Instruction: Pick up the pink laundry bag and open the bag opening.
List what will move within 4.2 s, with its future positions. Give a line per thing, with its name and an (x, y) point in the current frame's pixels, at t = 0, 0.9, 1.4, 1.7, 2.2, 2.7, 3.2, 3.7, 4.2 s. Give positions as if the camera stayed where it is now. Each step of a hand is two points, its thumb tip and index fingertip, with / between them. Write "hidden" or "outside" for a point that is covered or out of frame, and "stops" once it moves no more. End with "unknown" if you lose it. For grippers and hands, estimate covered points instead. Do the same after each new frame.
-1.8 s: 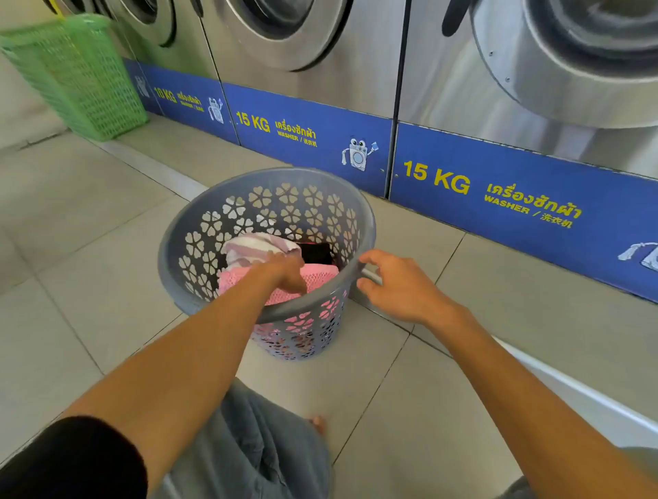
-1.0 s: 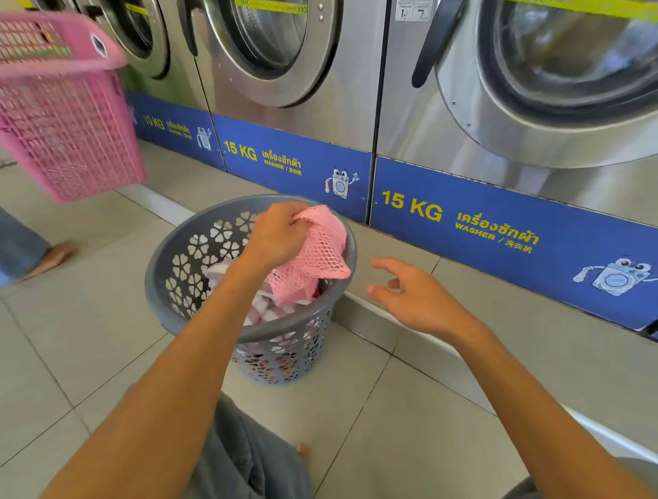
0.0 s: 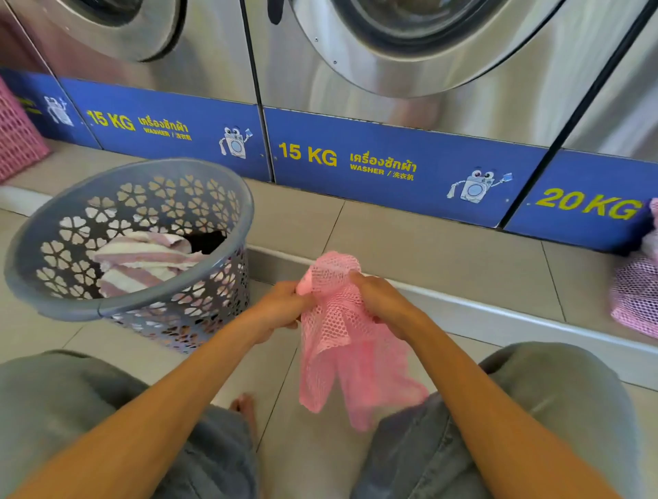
pink mesh laundry bag: (347, 345) (329, 355) (312, 333) (313, 298) (321, 327) (340, 334) (326, 291) (322, 320) (315, 328)
left hand: (324, 303)/(325, 302) (308, 295)/(313, 281) (302, 289)/(299, 284) (286, 303)/(277, 301) (320, 302)/(313, 303) (316, 330)/(326, 323) (309, 289)/(300, 298) (297, 267)/(292, 272) (286, 269)/(291, 276)
right hand: (348, 268)/(339, 288) (333, 275)/(333, 280) (304, 245)/(304, 249) (383, 206)/(379, 210) (350, 269)/(372, 266) (335, 270)/(327, 268) (359, 245)/(371, 244) (360, 273)/(364, 266) (330, 281)/(324, 282)

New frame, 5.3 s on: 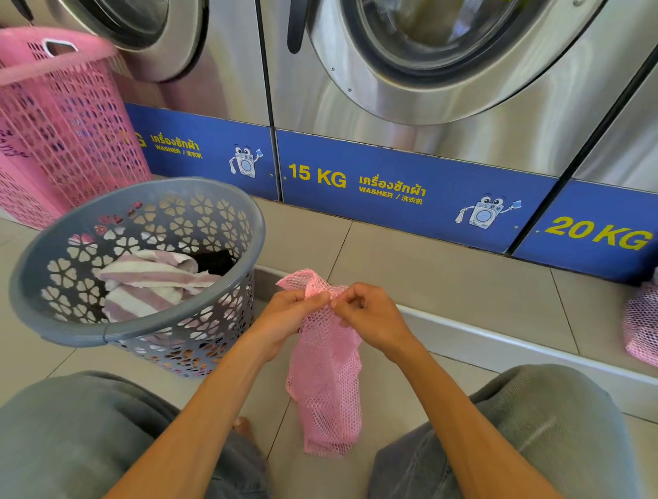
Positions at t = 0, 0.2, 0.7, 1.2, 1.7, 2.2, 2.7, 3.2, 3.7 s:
pink mesh laundry bag: (325, 365) (325, 366) (334, 376) (324, 377) (337, 378) (323, 322) (313, 362) (333, 368) (327, 356)
left hand: (330, 294)/(329, 307) (319, 288)/(311, 309) (337, 313)/(325, 284) (317, 304)/(328, 290) (336, 300)/(335, 296) (255, 245)/(261, 238) (331, 292)/(344, 287) (344, 345)/(344, 329) (324, 300)/(309, 260)
right hand: (331, 300)/(336, 306) (348, 305)/(353, 312) (357, 313)/(358, 323) (361, 304)/(368, 314) (361, 307)/(368, 312) (413, 341)/(409, 337) (340, 310)/(333, 301) (367, 288)/(352, 296) (330, 294)/(330, 299)

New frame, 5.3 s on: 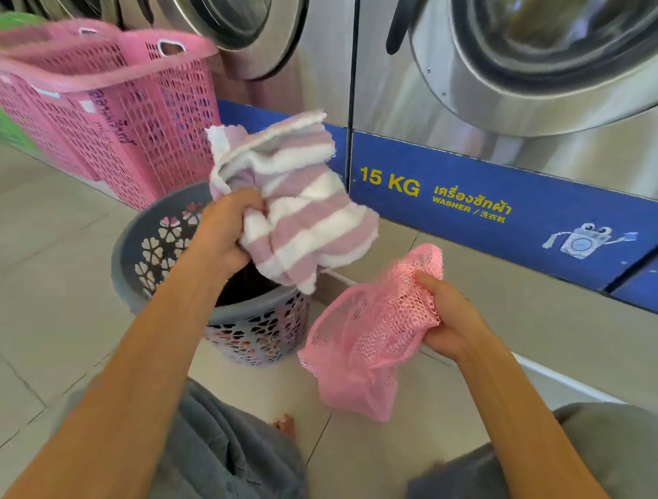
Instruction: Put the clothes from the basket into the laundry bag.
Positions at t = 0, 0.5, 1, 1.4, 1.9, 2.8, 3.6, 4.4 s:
pink mesh laundry bag: (370, 334) (411, 350) (391, 374) (374, 395) (385, 396) (342, 351) (356, 365) (356, 358)
pink and white striped towel: (293, 201) (319, 293) (335, 348) (358, 374) (374, 441) stops
black garment: (245, 286) (245, 286) (245, 286) (245, 286) (245, 286) (245, 286) (253, 271) (262, 245)
right hand: (412, 276)/(399, 278) (394, 295)/(377, 304) (426, 292)/(424, 286) (471, 339)/(469, 341) (423, 334)/(414, 333) (363, 295)/(369, 278) (401, 296)/(391, 294) (399, 290)/(389, 297)

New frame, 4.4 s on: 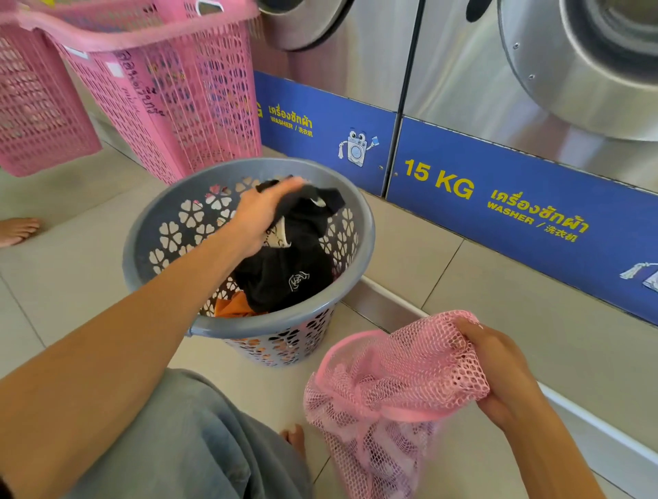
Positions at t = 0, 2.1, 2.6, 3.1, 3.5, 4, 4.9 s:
pink mesh laundry bag: (389, 399) outside outside (424, 460) (446, 443) (408, 438) (389, 392)
black garment: (291, 250) (423, 389) (385, 366) (397, 402) (395, 430) stops
red garment with white drawstring: (279, 285) (279, 285) (279, 285) (279, 285) (279, 285) (279, 285) (290, 269)
left hand: (307, 186)/(303, 195) (382, 392)/(417, 413) (394, 393)/(395, 395) (382, 408)/(375, 329) (394, 423)/(372, 334) (372, 266)/(381, 250) (303, 285)/(289, 249)
right hand: (451, 324)/(437, 329) (533, 385)/(520, 413) (625, 432)/(517, 350) (538, 439)/(551, 390) (590, 378)/(569, 341) (469, 337)/(465, 319) (392, 323)/(393, 305)

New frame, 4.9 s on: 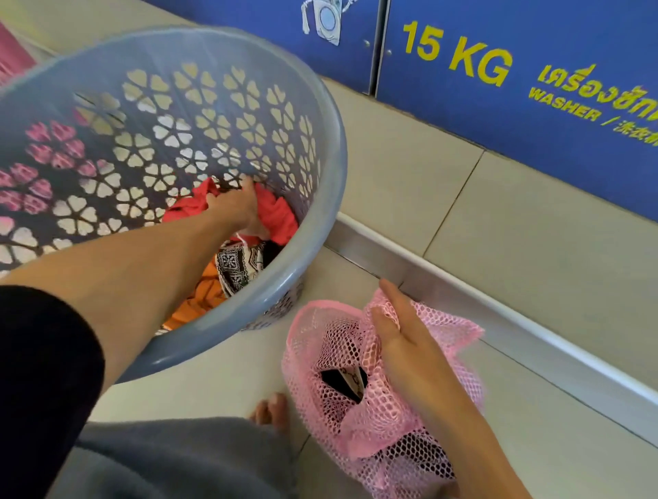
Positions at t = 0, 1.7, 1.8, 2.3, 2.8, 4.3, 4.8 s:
pink mesh laundry bag: (375, 401) outside outside outside (423, 489) (357, 433) (376, 485)
red garment with white drawstring: (247, 213) outside (398, 458) (389, 384) (357, 433) (348, 438) (348, 438)
black and white patterned garment: (243, 264) hidden hidden hidden hidden hidden (212, 220)
left hand: (266, 233)/(243, 184) (422, 486)/(423, 473) (393, 443)/(382, 408) (381, 400)/(306, 324) (366, 453)/(321, 341) unknown
right hand: (380, 301)/(382, 269) outside/(590, 404) outside unknown

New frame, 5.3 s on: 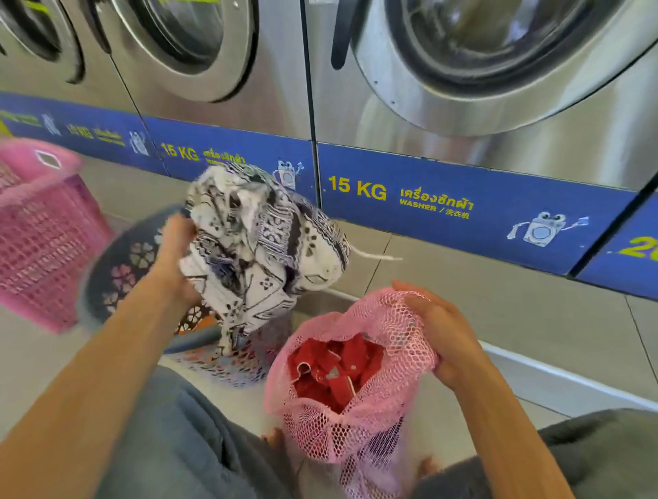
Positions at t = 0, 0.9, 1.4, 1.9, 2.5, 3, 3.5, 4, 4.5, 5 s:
pink mesh laundry bag: (350, 396) (351, 397) (369, 383) (366, 378) (359, 389) (338, 371) (336, 348) (343, 362) (354, 400) (379, 385)
black and white patterned garment: (262, 247) hidden hidden (354, 363) (387, 342) stops
orange garment: (197, 323) (197, 323) (197, 323) (197, 323) (197, 323) (197, 323) (215, 341) (223, 289) (347, 238) (383, 417)
right hand: (404, 303)/(391, 287) (403, 297)/(387, 283) (366, 299)/(352, 283) (400, 303)/(384, 286) (407, 292)/(395, 279) (330, 296)/(319, 289) (330, 311)/(319, 302) (354, 301)/(339, 291) (415, 280)/(404, 275) (433, 297)/(416, 280)

